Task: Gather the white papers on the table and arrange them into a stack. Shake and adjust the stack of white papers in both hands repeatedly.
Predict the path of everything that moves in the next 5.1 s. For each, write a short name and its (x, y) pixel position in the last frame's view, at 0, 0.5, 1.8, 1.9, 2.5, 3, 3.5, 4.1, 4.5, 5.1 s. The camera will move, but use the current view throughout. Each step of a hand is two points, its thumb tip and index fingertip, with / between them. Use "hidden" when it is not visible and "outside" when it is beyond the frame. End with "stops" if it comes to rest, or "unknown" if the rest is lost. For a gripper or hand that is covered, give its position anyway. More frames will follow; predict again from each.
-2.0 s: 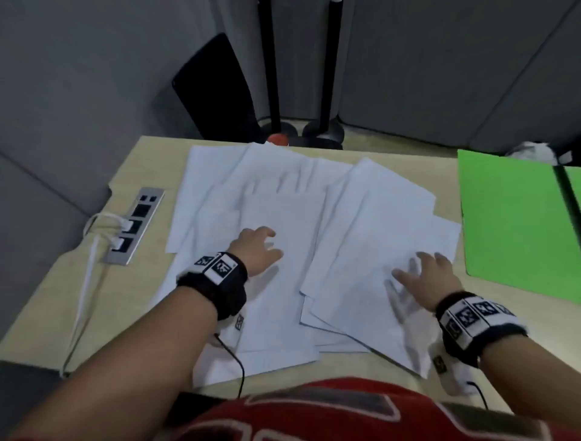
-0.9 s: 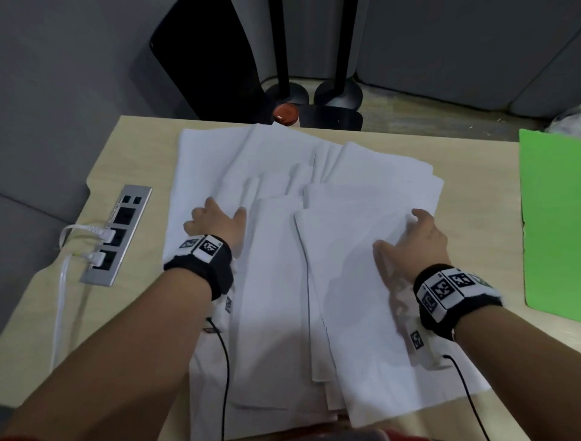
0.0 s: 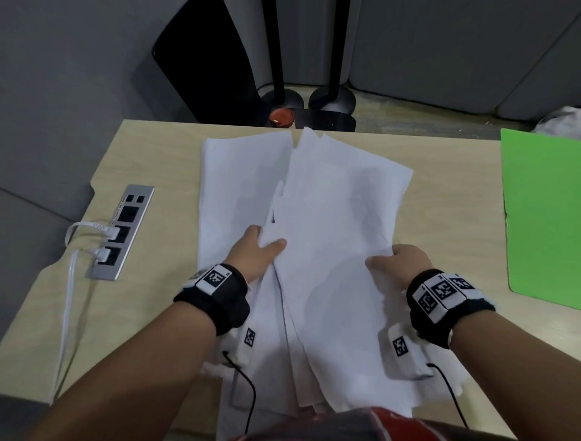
stack of white papers: (313, 268) (309, 257) (326, 214) (328, 198) (360, 108) (332, 116) (327, 154) (323, 184) (313, 195) (299, 209)
left hand: (282, 237)/(269, 232) (227, 217)/(206, 211) (268, 265)/(268, 240) (268, 255)/(265, 232) (253, 239)/(239, 201) (254, 229)/(243, 195) (246, 202)/(236, 180) (219, 186)/(192, 143) (210, 167)/(140, 76) (143, 162)/(159, 131)
right hand: (370, 260)/(377, 264) (398, 224)/(400, 229) (353, 248)/(362, 251) (358, 235)/(363, 229) (404, 198)/(406, 187) (366, 216)/(362, 186) (380, 194)/(374, 169) (399, 182)/(428, 119) (437, 155)/(475, 96) (468, 122)/(492, 40)

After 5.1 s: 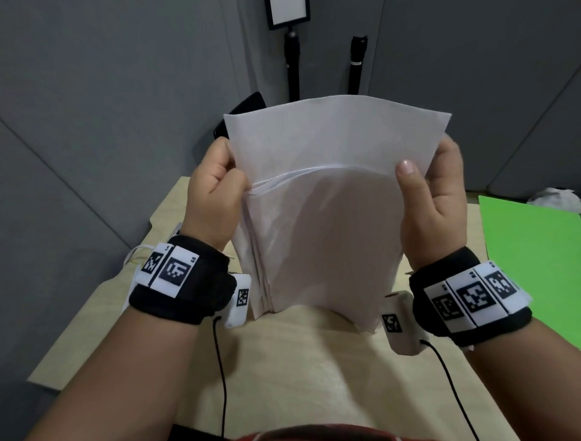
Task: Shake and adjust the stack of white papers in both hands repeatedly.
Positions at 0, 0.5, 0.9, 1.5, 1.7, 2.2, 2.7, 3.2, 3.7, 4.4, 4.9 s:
stack of white papers: (327, 207) (326, 221) (324, 232) (321, 215) (319, 217) (321, 215) (323, 218) (324, 225) (330, 216) (329, 217) (300, 235)
left hand: (244, 181)/(252, 167) (250, 161)/(275, 152) (270, 166)/(288, 160) (282, 214)/(268, 204) (285, 230)/(260, 202) (295, 227)/(284, 205) (292, 223)/(283, 208) (287, 217)/(276, 200) (306, 227)/(287, 194) (288, 222)/(282, 208) (269, 211)/(269, 221)
right hand: (405, 162)/(411, 132) (412, 159)/(391, 143) (388, 170)/(372, 159) (359, 215)/(364, 201) (350, 227)/(370, 201) (347, 226)/(349, 208) (359, 214)/(380, 195) (358, 211)/(380, 189) (350, 212)/(357, 196) (364, 210)/(369, 200) (358, 208)/(397, 159)

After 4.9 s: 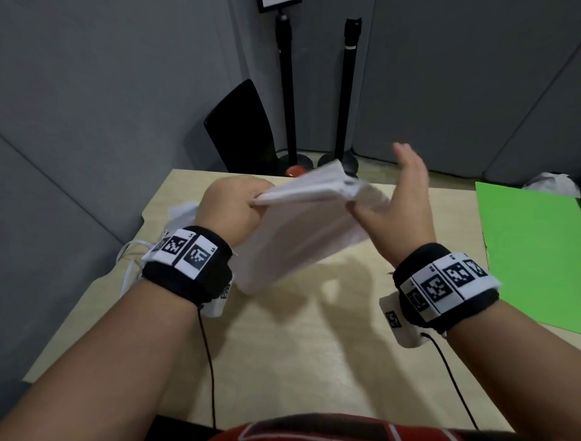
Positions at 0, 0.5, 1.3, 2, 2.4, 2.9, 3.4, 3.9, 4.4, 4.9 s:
stack of white papers: (295, 227) (303, 227) (308, 223) (310, 223) (311, 217) (305, 217) (300, 215) (316, 205) (311, 204) (312, 207)
left hand: (262, 203)/(262, 214) (235, 203)/(168, 164) (247, 233)/(236, 215) (239, 229)/(227, 214) (243, 231)/(235, 218) (233, 203)/(246, 190) (263, 186)/(264, 174) (280, 204)/(276, 193) (279, 201)/(274, 197) (281, 210)/(276, 198)
right hand: (354, 198)/(393, 146) (357, 216)/(360, 211) (366, 235)/(367, 230) (373, 223)/(380, 214) (370, 226)/(374, 221) (375, 214)/(418, 182) (341, 203)/(332, 207) (351, 201)/(355, 189) (359, 197)/(356, 181) (340, 210)/(343, 193)

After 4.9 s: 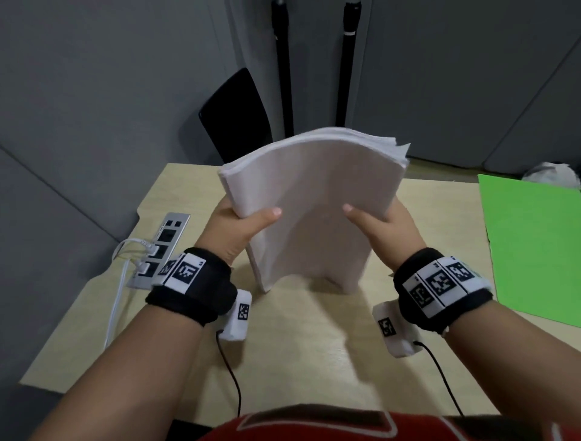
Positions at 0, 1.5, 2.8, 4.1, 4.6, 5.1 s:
stack of white papers: (313, 205) (327, 205) (301, 190) (303, 219) (319, 199) (314, 222)
left hand: (282, 209)/(276, 196) (289, 213)/(291, 216) (254, 207)/(254, 197) (229, 218)/(206, 202) (243, 210)/(235, 191) (244, 228)/(229, 213)
right hand: (343, 207)/(346, 189) (355, 211)/(369, 202) (369, 203)/(354, 198) (377, 206)/(377, 204) (391, 205)/(394, 195) (370, 227)/(381, 211)

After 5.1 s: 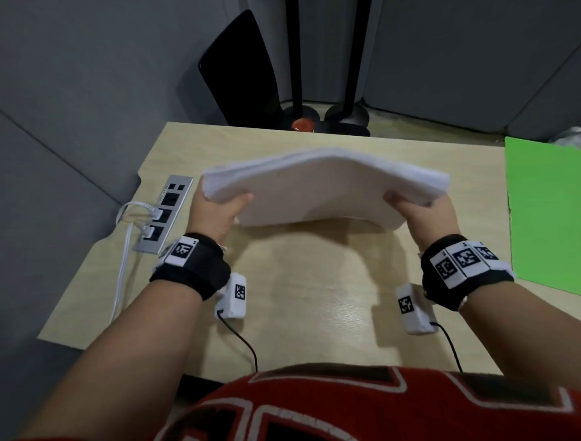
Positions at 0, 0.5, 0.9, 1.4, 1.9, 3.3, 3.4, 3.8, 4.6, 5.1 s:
stack of white papers: (325, 186) (320, 191) (323, 178) (322, 171) (320, 184) (338, 161) (334, 151) (335, 161) (337, 143) (335, 165)
left hand: (250, 192)/(234, 175) (253, 197)/(242, 184) (255, 184)/(247, 172) (242, 171)/(232, 162) (256, 199)/(245, 192) (298, 156)/(300, 165) (288, 140)/(286, 162) (301, 138)/(300, 104) (290, 151)/(286, 147) (282, 219)/(284, 222)
right hand: (386, 192)/(399, 175) (385, 205)/(391, 198) (388, 184)/(385, 184) (395, 173)/(400, 165) (380, 197)/(386, 190) (375, 155)/(368, 151) (372, 149)/(365, 143) (374, 148)/(380, 86) (376, 146)/(374, 148) (364, 222)/(368, 230)

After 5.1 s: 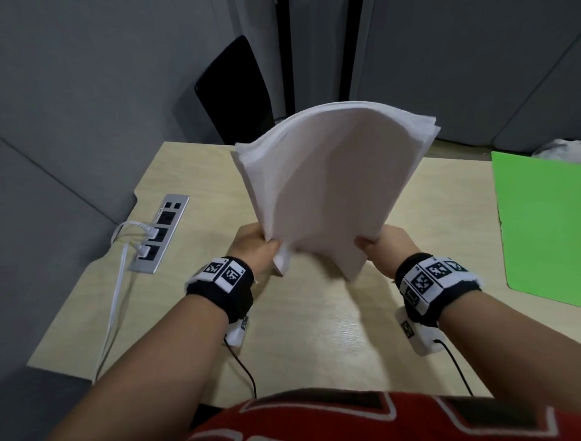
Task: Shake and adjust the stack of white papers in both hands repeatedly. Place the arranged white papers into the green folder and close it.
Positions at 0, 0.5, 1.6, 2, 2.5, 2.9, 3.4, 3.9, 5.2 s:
stack of white papers: (329, 182) (327, 176) (312, 176) (344, 191) (399, 210) (413, 213) (400, 213) (384, 221) (409, 228)
green folder: (540, 227) (540, 227) (540, 227) (540, 227) (540, 227) outside (543, 247) (459, 242) (319, 251)
left hand: (278, 236)/(280, 239) (298, 193)/(293, 169) (283, 213)/(278, 203) (295, 220)/(297, 215) (365, 231)/(362, 224) (380, 231)/(385, 223) (372, 230)/(375, 223) (358, 237)/(356, 229) (304, 287)/(303, 250)
right hand: (359, 237)/(364, 245) (351, 197)/(353, 191) (343, 208)/(342, 208) (395, 206)/(397, 219) (483, 211)/(466, 238) (488, 257)/(514, 242) (515, 257)/(532, 243) (453, 250)/(448, 242) (456, 251)/(447, 238)

